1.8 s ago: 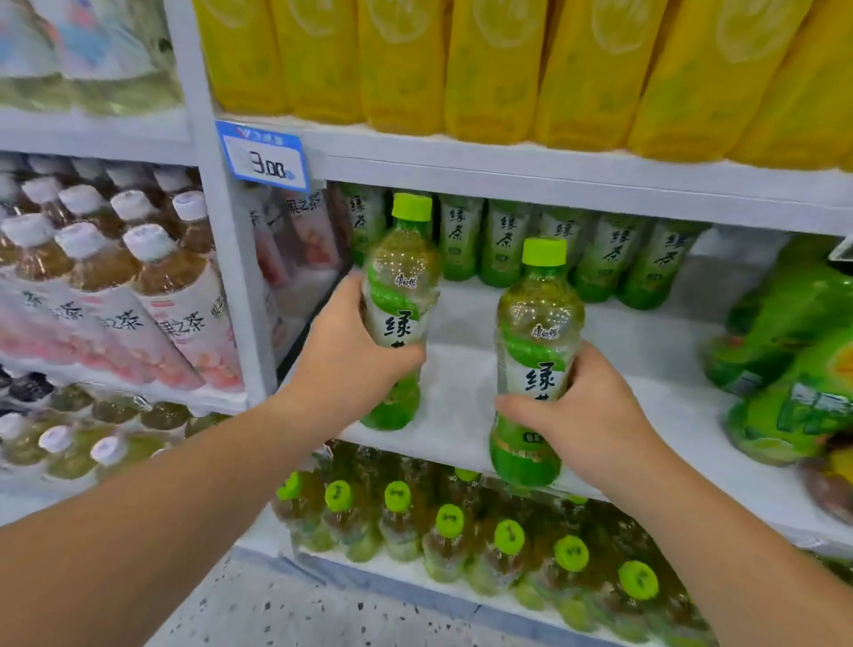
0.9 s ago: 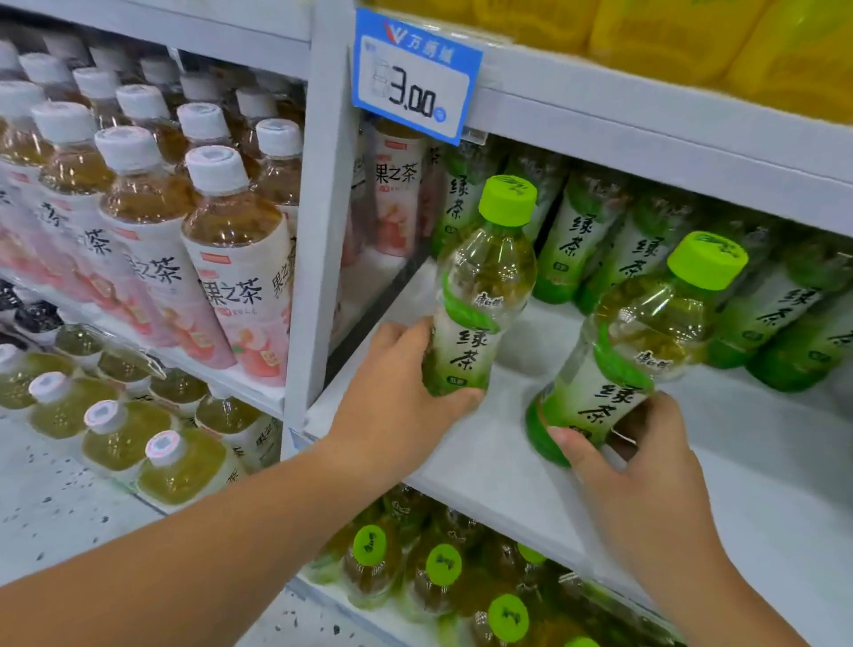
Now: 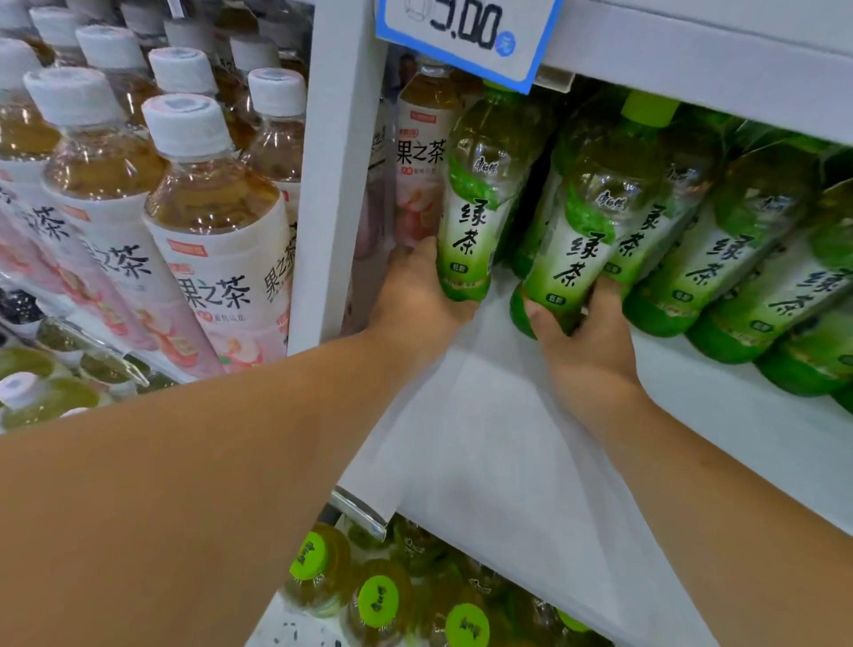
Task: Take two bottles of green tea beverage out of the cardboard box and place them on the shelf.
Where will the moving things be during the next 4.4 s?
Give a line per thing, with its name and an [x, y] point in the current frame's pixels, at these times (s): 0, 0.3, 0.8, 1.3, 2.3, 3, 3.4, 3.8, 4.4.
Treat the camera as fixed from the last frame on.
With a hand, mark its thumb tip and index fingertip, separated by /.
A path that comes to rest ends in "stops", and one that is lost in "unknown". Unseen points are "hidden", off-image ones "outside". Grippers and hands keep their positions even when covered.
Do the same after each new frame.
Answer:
green tea bottle: [478, 193] [481, 191] [482, 197] [488, 191] [481, 227] stops
green tea bottle: [589, 220] [589, 216] [571, 216] [564, 213] [557, 253] stops
left hand: [480, 297]/[455, 253] [483, 298]/[454, 261] [479, 299]/[457, 265] [479, 298]/[454, 264] [472, 352]/[449, 331] unknown
right hand: [529, 301]/[563, 276] [526, 310]/[558, 280] [512, 313]/[550, 288] [510, 310]/[551, 283] [555, 370]/[557, 368] unknown

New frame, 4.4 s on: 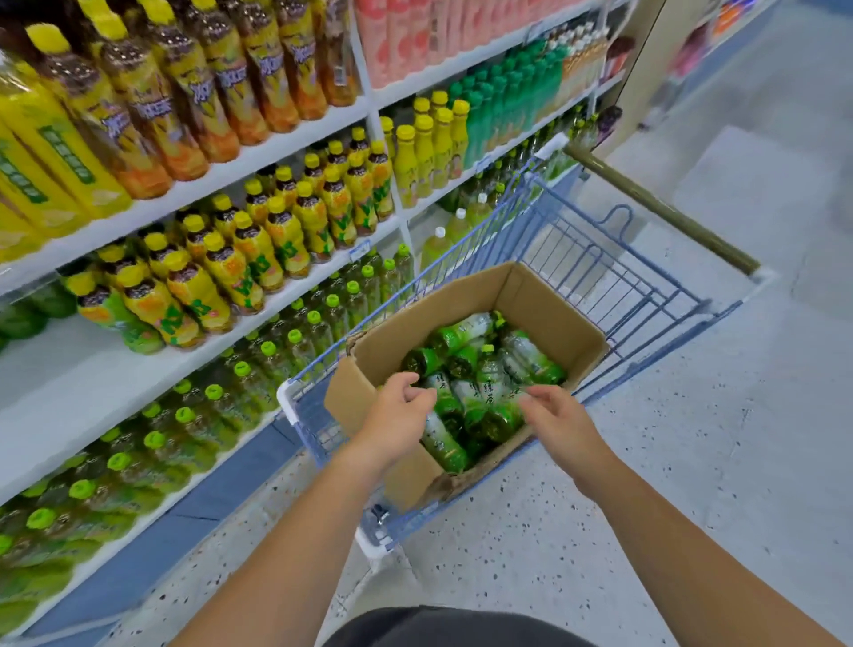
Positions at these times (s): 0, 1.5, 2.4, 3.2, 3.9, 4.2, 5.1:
green tea bottle: [461, 334] [477, 336] [481, 346] [389, 373] outside outside outside
green tea bottle: [530, 356] [519, 354] [525, 341] [468, 354] [85, 515] outside outside
left hand: [431, 382]/[418, 371] [467, 349]/[461, 331] [499, 357]/[482, 361] [411, 380]/[380, 360] outside outside outside
right hand: [518, 390]/[521, 386] [516, 359]/[530, 358] [512, 353]/[511, 353] [446, 370]/[449, 358] [76, 533]/[104, 496] outside outside

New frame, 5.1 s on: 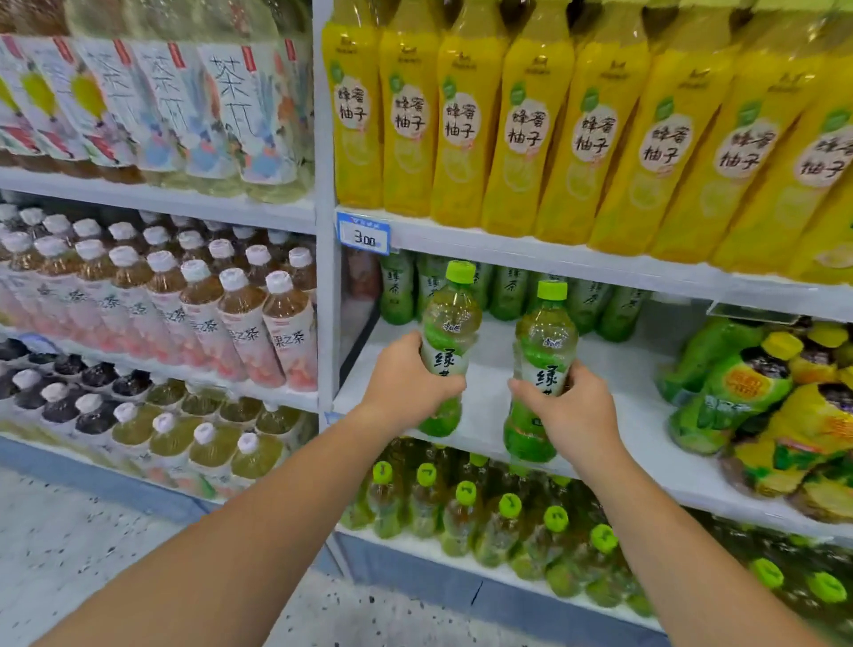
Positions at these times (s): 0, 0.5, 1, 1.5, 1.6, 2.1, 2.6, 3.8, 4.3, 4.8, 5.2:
green tea bottle: [446, 350] [450, 365] [445, 363] [467, 316] [469, 311] [472, 298] [472, 293] [482, 298] stops
green tea bottle: [541, 371] [513, 374] [514, 371] [522, 324] [522, 317] [521, 305] [517, 295] [521, 303] stops
left hand: [461, 384]/[445, 361] [466, 387]/[455, 363] [459, 399]/[449, 375] [478, 352]/[462, 333] [479, 347]/[462, 327] [473, 344]/[464, 339] [472, 333]/[449, 347] [461, 337]/[450, 324] [473, 383]/[464, 370] [506, 461]/[484, 453] [693, 588]/[627, 536]
right hand: [512, 382]/[536, 370] [486, 378]/[513, 369] [491, 407]/[509, 381] [502, 356]/[520, 341] [503, 349]/[520, 333] [505, 346]/[516, 332] [503, 337]/[506, 329] [523, 334]/[530, 331] [531, 394]/[535, 380] [589, 485]/[589, 474] outside

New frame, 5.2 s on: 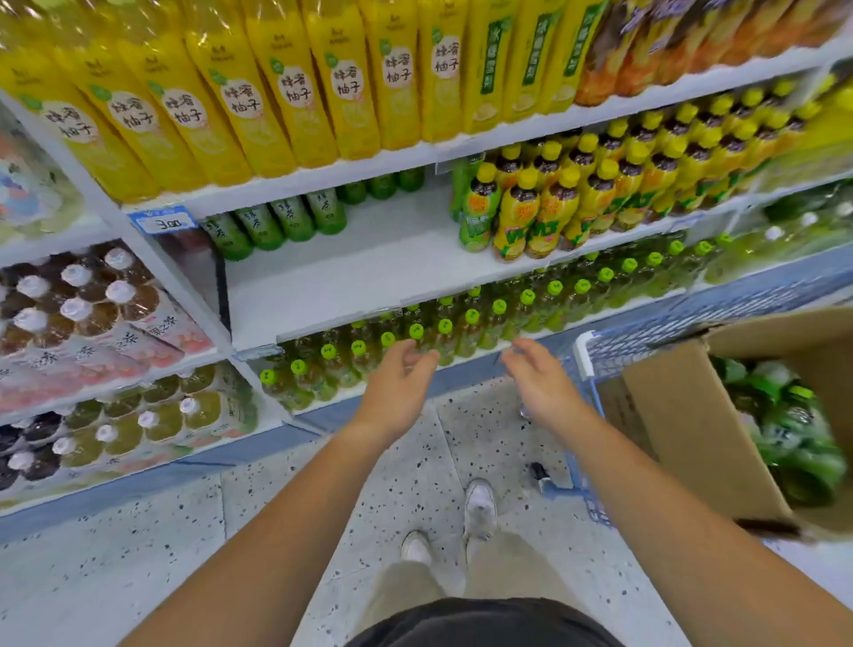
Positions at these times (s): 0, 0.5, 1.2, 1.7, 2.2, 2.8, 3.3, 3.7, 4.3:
green tea bottle: hidden [716, 373] [716, 373] [716, 373] [732, 379] [716, 400] [725, 413] [772, 418] [816, 396]
green tea bottle: [792, 420] [792, 420] [792, 420] [792, 420] [796, 427] [810, 434] [839, 434] outside outside
left hand: [432, 346]/[417, 335] [683, 380]/[644, 360] [828, 391]/[761, 390] [740, 353]/[697, 365] [759, 378]/[730, 379] [774, 429]/[702, 389] [779, 401]/[732, 407] [827, 424]/[787, 416] outside/[838, 396]
right hand: [503, 346]/[506, 335] [778, 425]/[764, 418] outside [799, 416]/[805, 420] [776, 431]/[787, 428] [796, 439]/[798, 416] [824, 438]/[828, 415] outside outside

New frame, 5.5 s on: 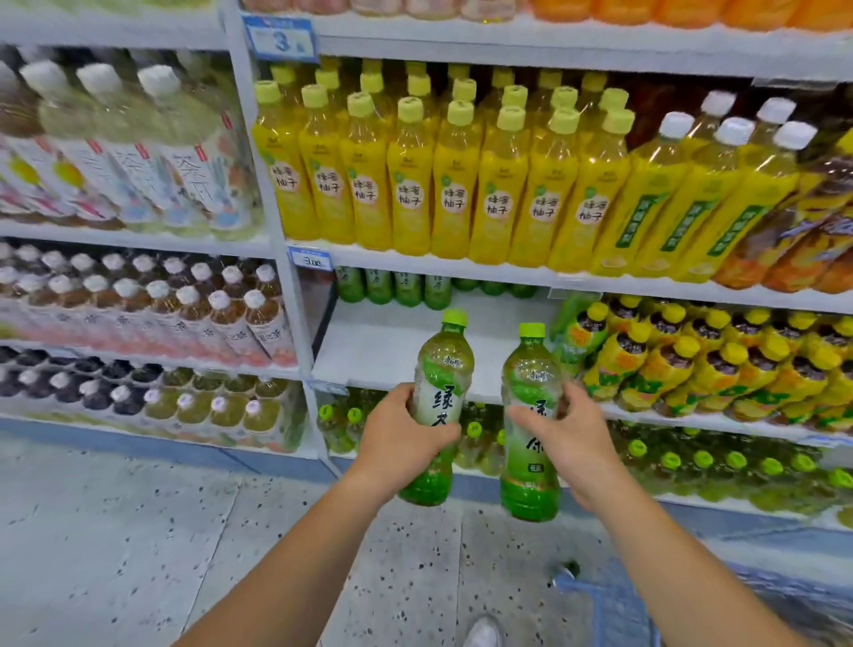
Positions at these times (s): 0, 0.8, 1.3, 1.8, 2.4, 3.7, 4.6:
green tea bottle: [437, 407] [450, 320] [453, 320] [463, 298] [467, 282] [468, 280] [466, 292]
green tea bottle: [530, 420] [509, 332] [513, 335] [508, 307] [507, 284] [501, 285] [496, 295]
left hand: [460, 428]/[437, 402] [461, 345]/[449, 323] [465, 348]/[455, 324] [463, 339]/[447, 320] [467, 310]/[451, 316] [464, 309]/[453, 305] [462, 372]/[455, 362]
right hand: [505, 406]/[523, 382] [497, 338]/[522, 315] [492, 364]/[508, 342] [492, 336]/[502, 321] [494, 306]/[502, 293] [490, 308]/[497, 296] [510, 388]/[520, 383]

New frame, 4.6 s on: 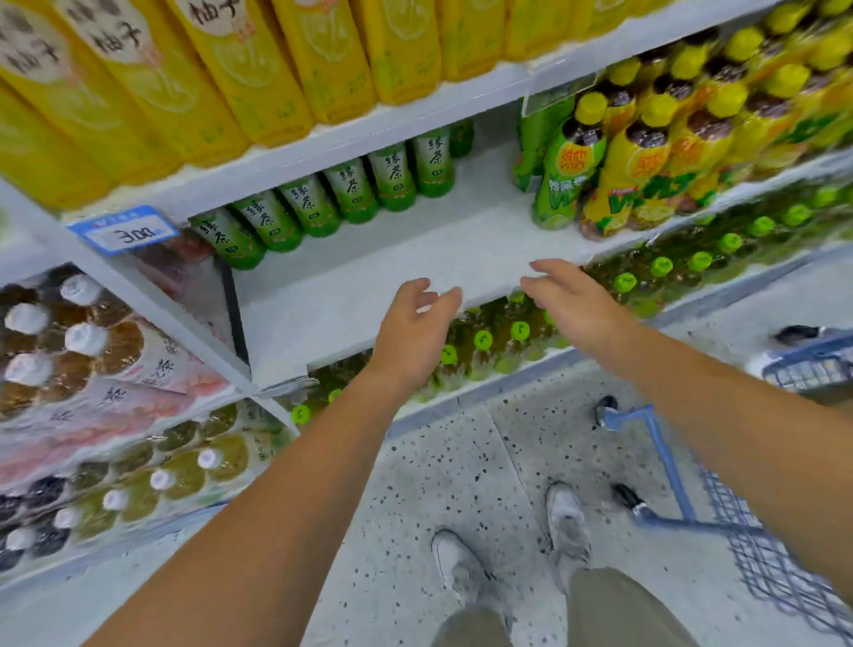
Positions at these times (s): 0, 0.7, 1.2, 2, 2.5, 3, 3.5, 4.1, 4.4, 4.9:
left hand: [456, 287]/[434, 277] outside/[741, 374] outside outside outside outside outside outside outside outside
right hand: [527, 275]/[529, 262] outside outside outside outside outside outside outside outside outside

